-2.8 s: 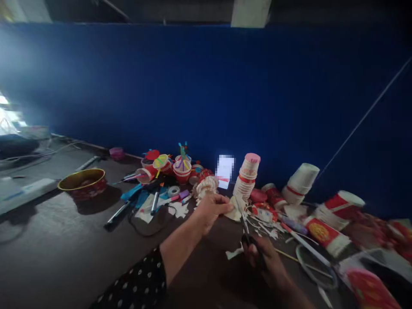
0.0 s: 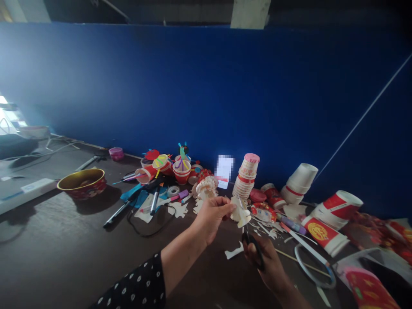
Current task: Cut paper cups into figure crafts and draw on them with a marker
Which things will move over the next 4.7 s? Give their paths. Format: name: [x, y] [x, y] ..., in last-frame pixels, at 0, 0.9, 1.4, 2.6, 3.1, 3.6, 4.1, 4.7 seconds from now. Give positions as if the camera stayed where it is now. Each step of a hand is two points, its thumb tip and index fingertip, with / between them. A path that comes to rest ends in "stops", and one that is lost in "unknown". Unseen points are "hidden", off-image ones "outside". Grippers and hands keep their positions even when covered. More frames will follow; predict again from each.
white paper figure cutout: [241, 212] [240, 215] [244, 212] [240, 205] stops

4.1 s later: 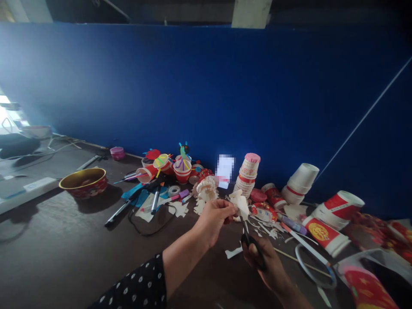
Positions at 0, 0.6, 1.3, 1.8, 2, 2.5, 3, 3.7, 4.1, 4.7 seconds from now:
white paper figure cutout: [240, 204] [241, 202] [235, 208] [235, 207] [235, 207] [242, 212] stops
left hand: [240, 207]/[235, 211] [240, 207]/[234, 211] [230, 204]/[230, 204] [232, 200]/[230, 202] [232, 199]/[229, 202] [240, 210]/[236, 212] [242, 211]/[238, 214] [242, 210]/[239, 213] [241, 210]/[239, 210] [240, 210]/[239, 208]

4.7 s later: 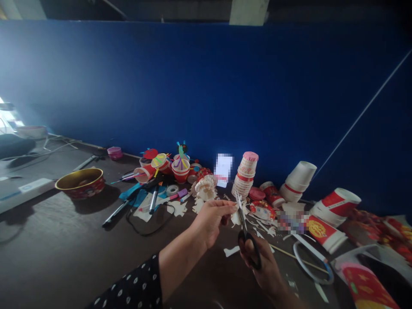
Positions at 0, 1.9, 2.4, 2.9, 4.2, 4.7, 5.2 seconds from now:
black-handled scissors: [244, 228] [239, 233] [256, 225] [259, 226] [262, 225] [260, 225] [267, 223]
white paper figure cutout: [239, 212] hidden [237, 213] [238, 219] [238, 220] [239, 216] [241, 223]
right hand: [247, 240]/[243, 254] [242, 245]/[243, 260] [243, 234]/[240, 235] [244, 231]/[244, 235] [247, 229]/[248, 233] [246, 230]/[246, 235] [252, 226]/[251, 229]

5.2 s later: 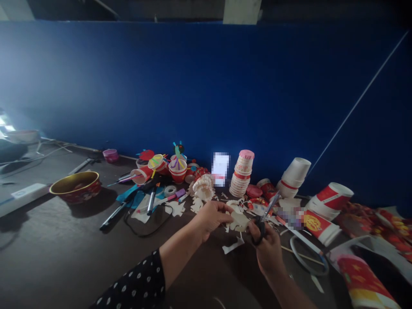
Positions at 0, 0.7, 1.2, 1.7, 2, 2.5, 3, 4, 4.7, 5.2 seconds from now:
black-handled scissors: [264, 219] [261, 219] [255, 218] [259, 219] [263, 218] [256, 219] [243, 227] [241, 232] [242, 229] [242, 229]
white paper figure cutout: [238, 221] [242, 217] [240, 211] [239, 213] [238, 214] [233, 203] [229, 189] [234, 196] [235, 201] [236, 201]
left hand: [234, 221]/[234, 215] [243, 222]/[234, 219] [243, 219]/[235, 218] [236, 210]/[232, 212] [237, 216]/[233, 218] [231, 201]/[227, 205] [225, 191]/[223, 194] [230, 200]/[226, 203] [235, 205]/[229, 207] [236, 205]/[232, 209]
right hand: [249, 223]/[249, 226] [246, 226]/[246, 229] [238, 231]/[241, 230] [244, 226]/[245, 229] [248, 223]/[248, 226] [244, 227]/[245, 233] [235, 238]/[236, 248] [235, 242]/[235, 251] [238, 240]/[239, 255] [238, 239]/[238, 251]

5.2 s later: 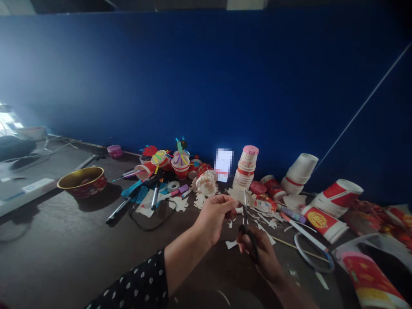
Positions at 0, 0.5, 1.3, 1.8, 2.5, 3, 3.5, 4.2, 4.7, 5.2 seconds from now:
left hand: [239, 201]/[235, 205] [239, 200]/[238, 204] [241, 202]/[241, 207] [237, 200]/[238, 206] [235, 199]/[236, 204] [232, 199]/[233, 205] [229, 200]/[228, 205] [226, 201]/[227, 207] [230, 194]/[230, 196] [228, 190]/[227, 193]

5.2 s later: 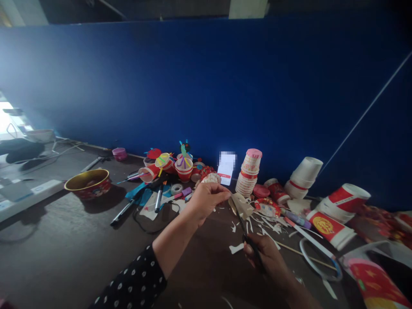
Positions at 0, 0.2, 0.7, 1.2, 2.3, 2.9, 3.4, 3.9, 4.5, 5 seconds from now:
left hand: [232, 194]/[231, 196] [232, 194]/[230, 197] [236, 199]/[232, 200] [237, 201]/[231, 203] [242, 204]/[234, 207] [245, 207]/[236, 209] [242, 201]/[238, 205] [244, 202]/[240, 204] stops
right hand: [243, 243]/[250, 257] [246, 244]/[252, 259] [248, 244]/[253, 259] [250, 242]/[254, 257] [250, 243]/[255, 258] [253, 243]/[256, 258] [250, 245]/[253, 258] [252, 243]/[256, 259] [251, 242]/[255, 257] [250, 241]/[253, 256]

